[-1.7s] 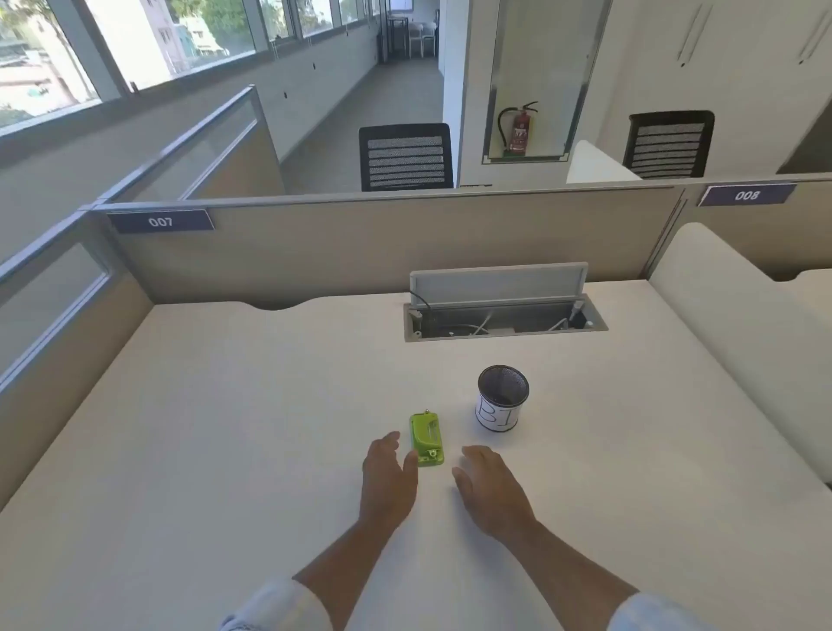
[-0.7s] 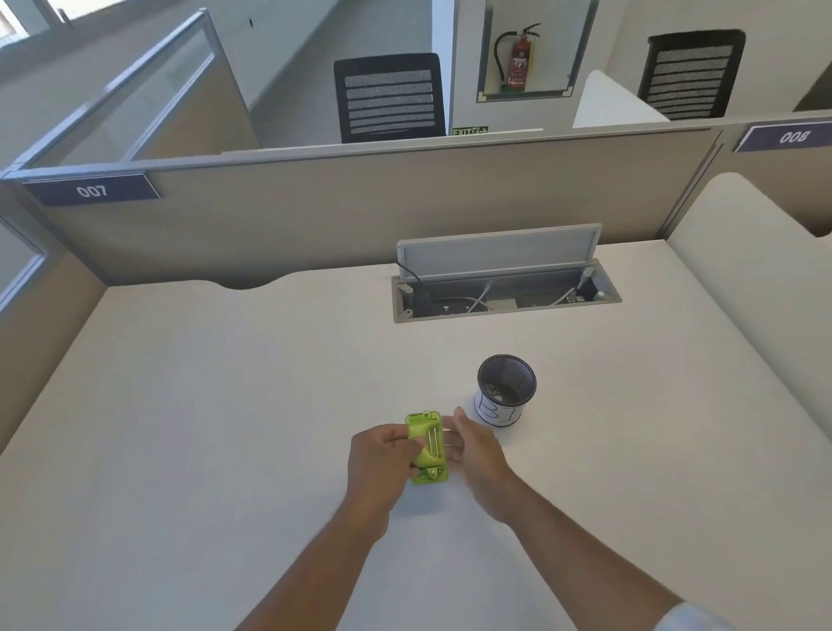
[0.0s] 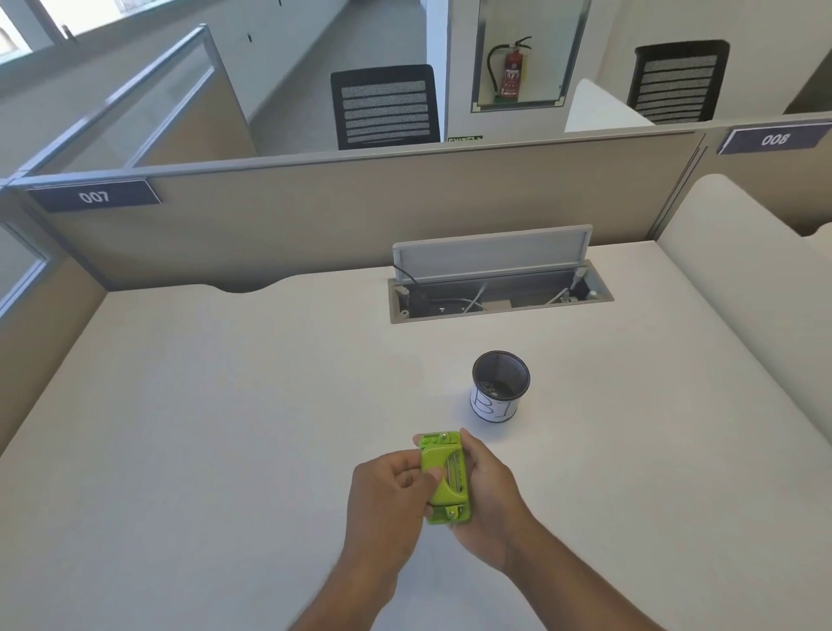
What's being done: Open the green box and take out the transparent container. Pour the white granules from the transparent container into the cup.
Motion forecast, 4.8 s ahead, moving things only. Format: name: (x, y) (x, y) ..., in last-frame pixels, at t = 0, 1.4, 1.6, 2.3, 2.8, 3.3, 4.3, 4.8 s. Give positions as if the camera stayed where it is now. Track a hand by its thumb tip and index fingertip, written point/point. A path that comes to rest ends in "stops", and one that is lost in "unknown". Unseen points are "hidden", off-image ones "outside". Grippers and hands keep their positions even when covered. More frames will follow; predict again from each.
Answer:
green hole punch box: (445, 477) (368, 467) (358, 458) (337, 433) (334, 437) (331, 445) stops
transparent plastic tray: hidden (457, 480) (463, 477) (483, 477) (477, 481) (492, 466) (495, 341) (495, 351)
left hand: (431, 472)/(444, 463) (376, 444)/(375, 447) (367, 436)/(369, 435) (344, 432)/(334, 444) (344, 433)/(310, 433) (460, 445)/(475, 452) (475, 332)/(481, 340) (479, 342)/(479, 343)
right hand: (455, 434)/(410, 448) (469, 435)/(422, 448) (475, 434)/(427, 446) (495, 434)/(449, 444) (484, 435)/(444, 449) (503, 431)/(485, 444) (517, 339)/(509, 334) (525, 351)/(518, 342)

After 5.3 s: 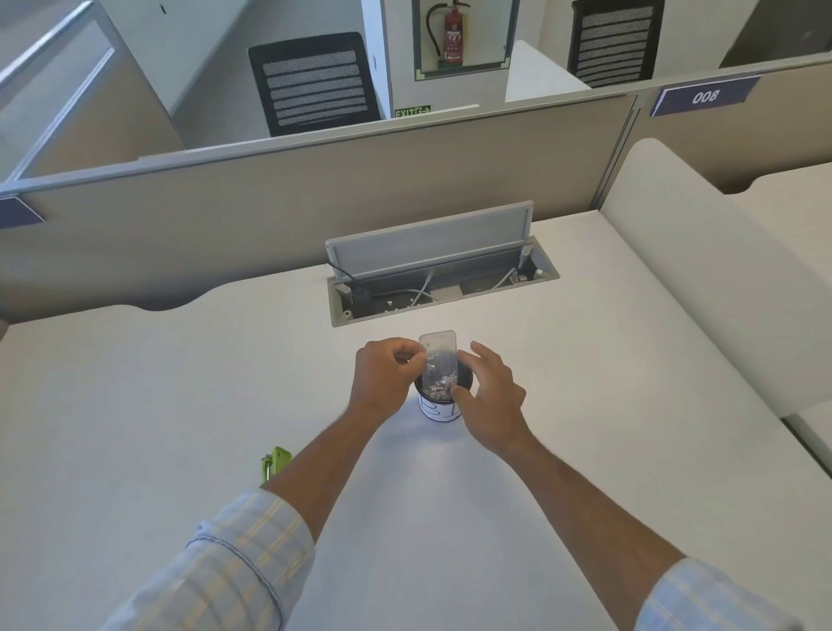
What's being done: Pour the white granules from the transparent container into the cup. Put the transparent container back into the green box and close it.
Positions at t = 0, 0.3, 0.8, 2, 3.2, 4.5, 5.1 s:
transparent plastic tray: (438, 362) (439, 364) (440, 360) (445, 362) (415, 354) (396, 546) (395, 529)
left hand: (418, 354)/(420, 352) (418, 356)/(419, 352) (417, 356)/(420, 354) (421, 365)/(425, 361) (395, 361)/(394, 357) (254, 520)/(221, 477) (291, 533)/(270, 448)
right hand: (455, 385)/(457, 352) (456, 391)/(460, 350) (451, 393)/(469, 349) (451, 397)/(473, 352) (477, 387)/(482, 341) (398, 478)/(348, 514) (399, 464)/(348, 497)

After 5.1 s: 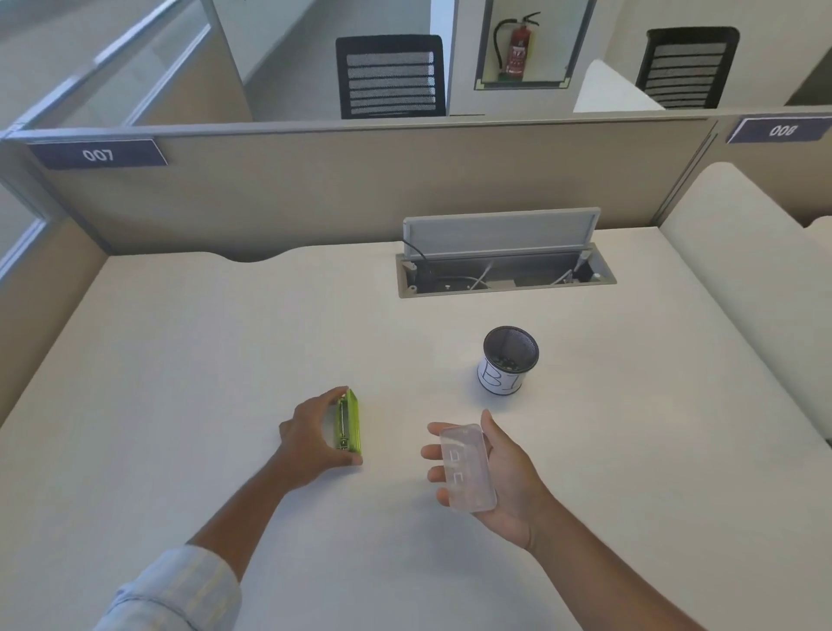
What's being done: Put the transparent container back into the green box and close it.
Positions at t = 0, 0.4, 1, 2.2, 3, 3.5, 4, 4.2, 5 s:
green hole punch box: (347, 423) (355, 423) (460, 440) (467, 453) (451, 451) (455, 443) (444, 461) (431, 446) (423, 442)
transparent plastic tray: (468, 468) (468, 469) (480, 453) hidden hidden hidden hidden hidden hidden
left hand: (364, 464)/(346, 391) (377, 462)/(352, 394) (470, 484)/(457, 394) (479, 484)/(471, 403) (461, 488)/(448, 384) (463, 482)/(427, 399) (432, 455)/(448, 436) (420, 440)/(434, 425) (424, 461)/(426, 434)
right hand: (476, 414)/(426, 437) (472, 417)/(427, 438) (478, 405)/(431, 412) (474, 398)/(430, 407) (472, 401)/(430, 402) (474, 398)/(448, 407) (451, 412)/(443, 425) (452, 428)/(437, 439) (451, 468)/(443, 463)

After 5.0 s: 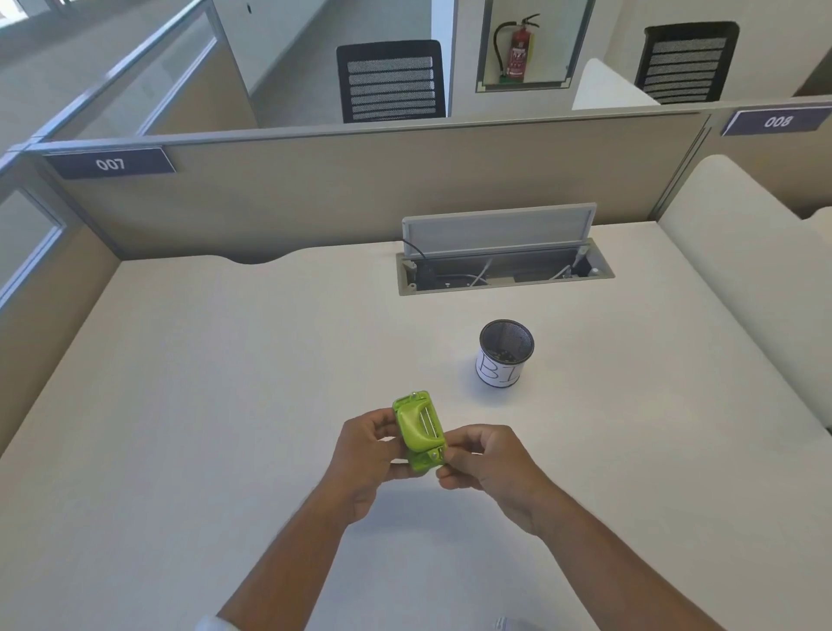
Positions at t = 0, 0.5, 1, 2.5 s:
green hole punch box: (420, 431) (437, 450) (431, 449) (420, 396)
left hand: (421, 448)/(423, 422) (434, 460)/(441, 432) (427, 461)/(434, 434) (378, 419)/(364, 387)
right hand: (447, 455)/(439, 451) (455, 419)/(442, 433) (456, 411)/(455, 434) (442, 426)/(446, 401)

